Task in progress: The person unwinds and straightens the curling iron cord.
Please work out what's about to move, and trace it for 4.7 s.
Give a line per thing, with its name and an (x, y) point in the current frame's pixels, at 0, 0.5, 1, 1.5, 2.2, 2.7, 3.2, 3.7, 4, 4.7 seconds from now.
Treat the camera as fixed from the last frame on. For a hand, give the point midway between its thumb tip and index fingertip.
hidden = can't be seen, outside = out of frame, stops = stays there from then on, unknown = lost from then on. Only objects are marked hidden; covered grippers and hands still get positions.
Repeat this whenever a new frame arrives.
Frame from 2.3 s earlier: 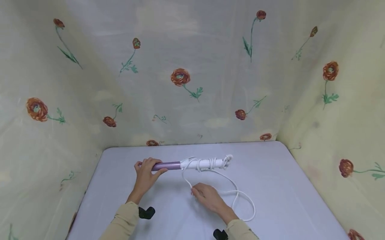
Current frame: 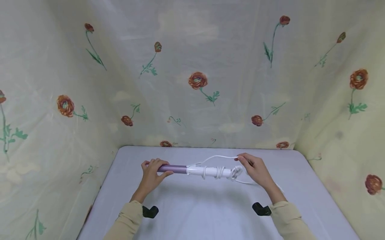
purple and white curling iron with cord: (189, 171) (188, 166) (186, 158) (189, 160) (190, 160) (190, 163) (189, 165) (191, 170) (189, 167) (189, 159)
left hand: (180, 165) (178, 162) (177, 158) (179, 159) (180, 158) (180, 160) (179, 162) (181, 165) (180, 163) (180, 158)
right hand: (241, 156) (236, 170) (224, 193) (226, 175) (223, 180) (234, 175) (237, 159) (240, 150) (241, 155) (224, 183)

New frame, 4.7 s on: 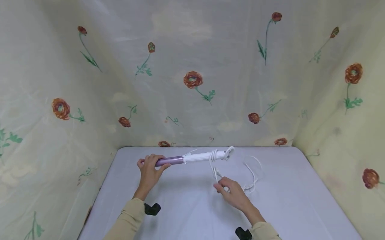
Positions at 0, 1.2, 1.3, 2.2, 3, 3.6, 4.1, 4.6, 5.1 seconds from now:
purple and white curling iron with cord: (186, 159) (186, 164) (186, 164) (186, 167) (185, 161) (185, 163) (186, 173) (183, 171) (185, 162)
left hand: (177, 158) (176, 161) (176, 161) (177, 163) (176, 159) (176, 160) (178, 167) (176, 167) (176, 159)
right hand: (221, 181) (229, 165) (231, 161) (229, 166) (217, 166) (222, 170) (229, 160) (232, 164) (219, 176)

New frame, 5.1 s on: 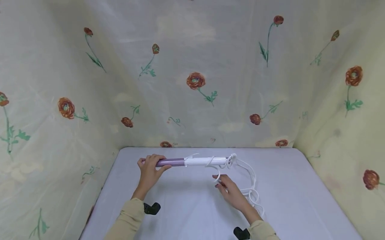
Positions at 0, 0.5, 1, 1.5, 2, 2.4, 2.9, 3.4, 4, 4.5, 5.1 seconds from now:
purple and white curling iron with cord: (187, 162) (188, 161) (187, 163) (187, 167) (185, 162) (184, 159) (185, 157) (186, 162) (184, 167) (183, 170) (184, 171)
right hand: (221, 176) (222, 177) (227, 173) (239, 152) (234, 160) (221, 173) (223, 180) (225, 180) (232, 165) (238, 153) (234, 158)

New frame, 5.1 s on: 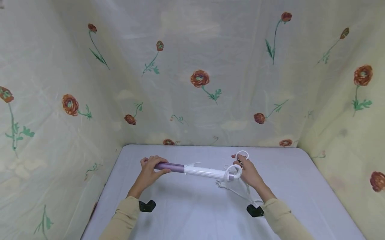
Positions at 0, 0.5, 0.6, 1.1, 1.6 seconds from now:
purple and white curling iron with cord: (187, 169) (185, 156) (185, 155) (190, 155) (199, 166)
left hand: (178, 164) (176, 156) (176, 155) (183, 153) (192, 161)
right hand: (237, 157) (236, 169) (236, 172) (225, 197) (229, 204)

